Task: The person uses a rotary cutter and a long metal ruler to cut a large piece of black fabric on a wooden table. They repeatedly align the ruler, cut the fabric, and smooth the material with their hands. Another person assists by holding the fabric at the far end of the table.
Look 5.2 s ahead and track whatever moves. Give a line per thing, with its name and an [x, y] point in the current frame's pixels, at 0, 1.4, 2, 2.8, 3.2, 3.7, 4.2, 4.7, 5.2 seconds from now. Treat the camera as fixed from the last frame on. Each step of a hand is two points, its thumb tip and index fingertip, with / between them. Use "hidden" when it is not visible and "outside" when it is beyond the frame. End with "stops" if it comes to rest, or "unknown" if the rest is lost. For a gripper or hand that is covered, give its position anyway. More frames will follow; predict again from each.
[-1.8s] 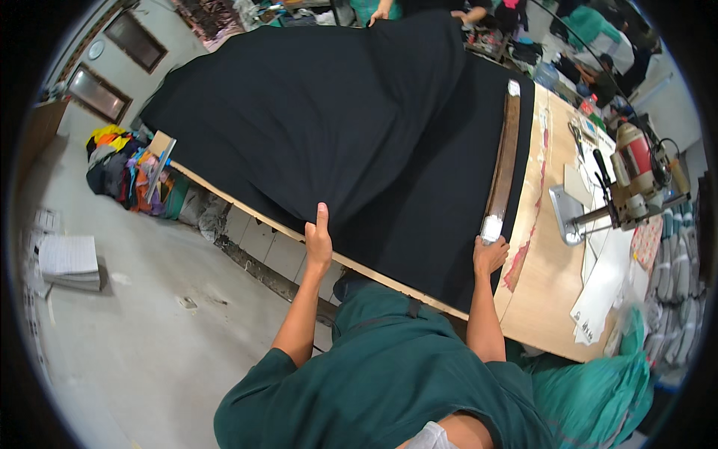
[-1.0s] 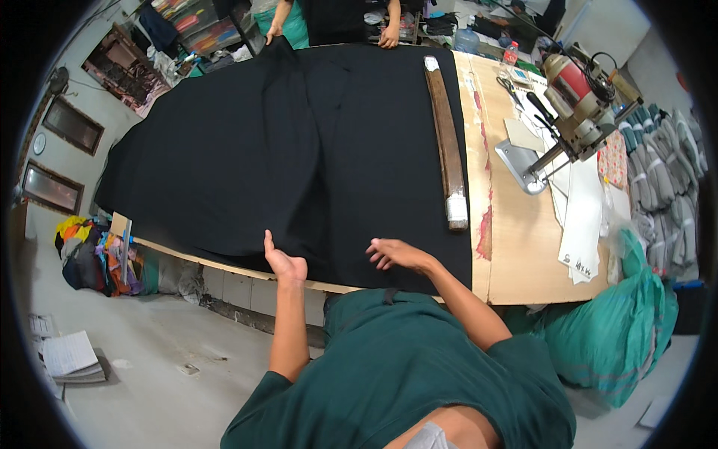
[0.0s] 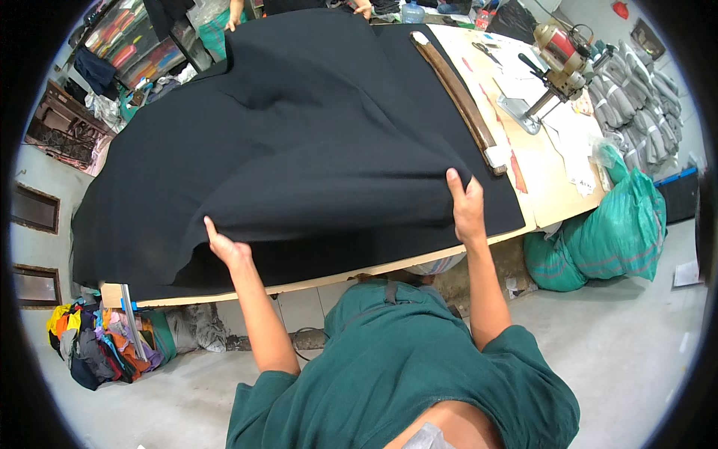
large black fabric: [292, 146] [296, 182] [298, 194] [297, 195] [294, 196] [293, 196] [292, 194] [301, 172] [306, 168]
left hand: [208, 215]/[218, 206] [228, 278]/[241, 280] [228, 280]/[239, 283] [233, 282]/[241, 284] [238, 281]/[245, 283] [222, 278]/[231, 281] [241, 283]/[248, 285] [245, 275]/[241, 276] [312, 250]/[294, 241]
right hand: [452, 171]/[444, 163] [433, 226]/[437, 230] [435, 233]/[442, 243] [436, 233]/[443, 244] [437, 236]/[443, 245] [444, 219]/[449, 226] [440, 238]/[445, 245] [433, 218]/[437, 215] [394, 135]/[399, 130]

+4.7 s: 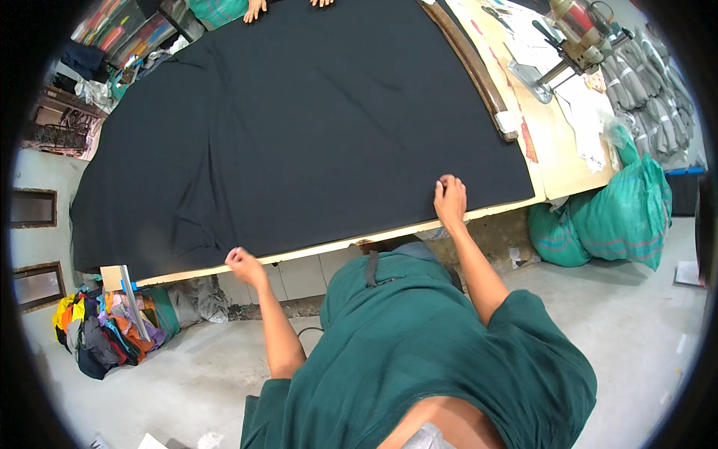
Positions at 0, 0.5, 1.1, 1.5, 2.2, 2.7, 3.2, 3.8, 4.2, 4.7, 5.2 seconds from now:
large black fabric: [297, 135] [303, 131] [304, 154] [286, 138] [286, 138] [286, 138] [286, 138] [217, 156] [216, 166] [195, 167] [193, 175]
long brown weight bar with white ends: [473, 65] [473, 65] [473, 65] [473, 65] [464, 56] [385, 54] [359, 72] stops
left hand: [241, 246]/[237, 248] [310, 217]/[291, 208] [313, 219]/[292, 215] [314, 218]/[291, 214] [318, 213]/[295, 207] [321, 215]/[298, 207] [231, 269]/[230, 261] [172, 292]/[174, 285] [154, 263]/[153, 263] [131, 256]/[137, 259] [116, 259]/[124, 257]
right hand: [439, 182]/[443, 180] [396, 95]/[402, 91] [387, 76]/[394, 81] [375, 105]/[378, 93] [496, 128]/[511, 118] [410, 128]/[432, 117] [317, 174]/[313, 163] [224, 246]/[216, 234] [230, 241]/[228, 232] [241, 242]/[244, 239] [248, 243]/[250, 240]

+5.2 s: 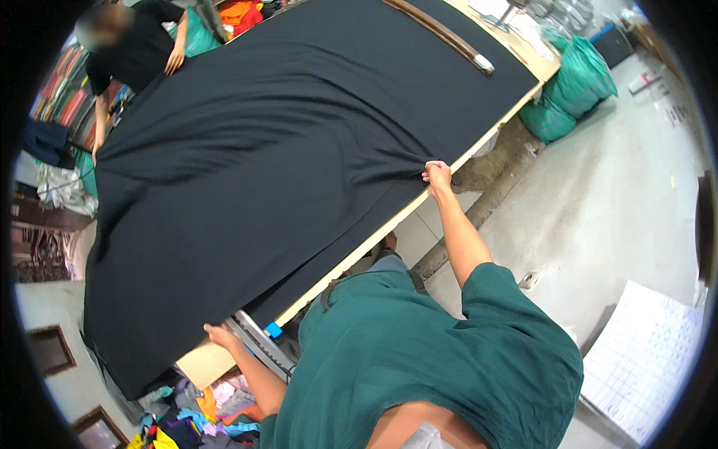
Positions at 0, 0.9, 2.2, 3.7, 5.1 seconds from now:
large black fabric: [280, 168] [271, 188] [251, 207] [222, 235] [222, 235]
left hand: [203, 326]/[212, 319] [218, 347]/[232, 346] [227, 348]/[239, 348] unknown
right hand: [426, 166]/[425, 164] [389, 203]/[387, 200] [390, 206]/[389, 203] [408, 233]/[409, 229] [403, 224]/[404, 225]

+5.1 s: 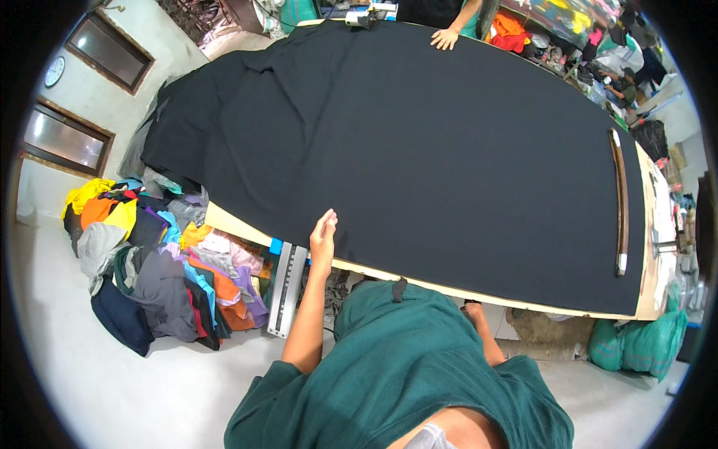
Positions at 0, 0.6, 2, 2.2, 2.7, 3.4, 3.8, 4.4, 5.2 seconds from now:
large black fabric: [393, 157] [393, 157] [393, 157] [393, 157] [393, 157] [393, 157] [269, 114] [469, 132] [590, 203]
long metal cutter guide rail: [287, 287] [287, 287] [287, 287] [310, 209] [306, 187] [302, 275] stops
electric rotary cutter with blue handle: [359, 18] [306, 148] hidden hidden hidden hidden hidden hidden hidden
left hand: [331, 219]/[332, 210] [302, 189]/[301, 186] [284, 239]/[283, 233] [275, 284]/[280, 290] [261, 286]/[266, 302] [278, 262]/[267, 255] [250, 191]/[256, 190] [622, 247]/[626, 226] [624, 294]/[613, 297]
right hand: [464, 299]/[463, 300] [446, 295]/[452, 293] [430, 234]/[432, 221] [357, 221]/[363, 197] [307, 236]/[305, 211] [377, 224]/[383, 205] [486, 262]/[488, 249] [585, 318]/[588, 310] [615, 264]/[617, 262]

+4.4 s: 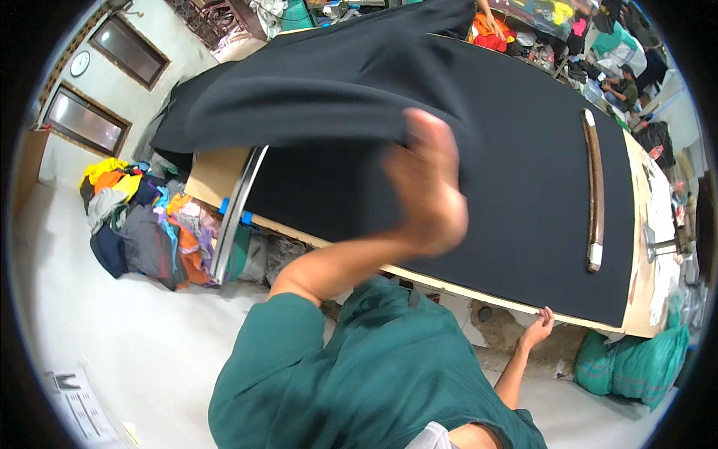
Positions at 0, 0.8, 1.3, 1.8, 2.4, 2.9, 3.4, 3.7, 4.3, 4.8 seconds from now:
large black fabric: [325, 95] [573, 187] [629, 213] [641, 212] [577, 203] [578, 193] [606, 227] [615, 229] [591, 226] [597, 230]
long brown weight bar with white ends: [596, 189] [601, 192] [628, 204] [654, 229] [655, 240] stops
left hand: [407, 133]/[376, 98] [591, 288]/[578, 292] [575, 275]/[573, 281] [606, 272]/[600, 270] [618, 284]/[613, 284] [540, 214]/[539, 226] [517, 243]/[508, 244] [525, 236]/[513, 245] [499, 258]/[491, 260] [490, 265]/[482, 261]
right hand: [542, 317]/[547, 308] [591, 259]/[594, 257] [602, 262]/[609, 263] [636, 279]/[639, 278] [656, 282]/[646, 275] [656, 293]/[650, 288] [634, 302]/[635, 299] [644, 300]/[642, 297] [619, 306]/[618, 307] [634, 305]/[632, 307]

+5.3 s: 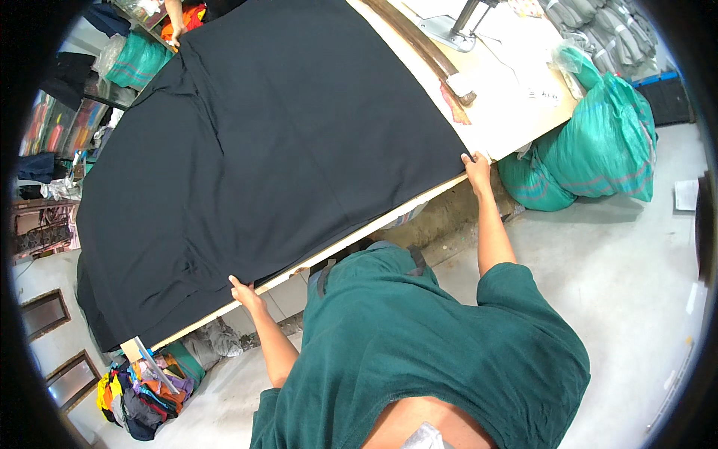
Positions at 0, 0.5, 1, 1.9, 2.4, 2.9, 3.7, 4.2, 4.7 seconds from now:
large black fabric: [264, 152] [270, 153] [270, 178] [264, 175] [269, 178] [271, 156] stops
long brown weight bar with white ends: [421, 43] [421, 43] [421, 43] [421, 43] [421, 43] [421, 43] [421, 43] [403, 31] [361, 37]
left hand: [226, 277]/[239, 277] [225, 288]/[237, 284] [224, 295]/[233, 287] [228, 297]/[237, 289] [233, 291]/[244, 288] [266, 227]/[251, 220] [276, 231]/[261, 221] stops
right hand: [463, 154]/[469, 155] [475, 152]/[477, 154] [479, 148]/[482, 140] [481, 152]/[484, 144] [476, 156]/[479, 150] [373, 162]/[370, 142] [444, 91]/[458, 77] [444, 98]/[463, 88] [402, 101]/[416, 83]

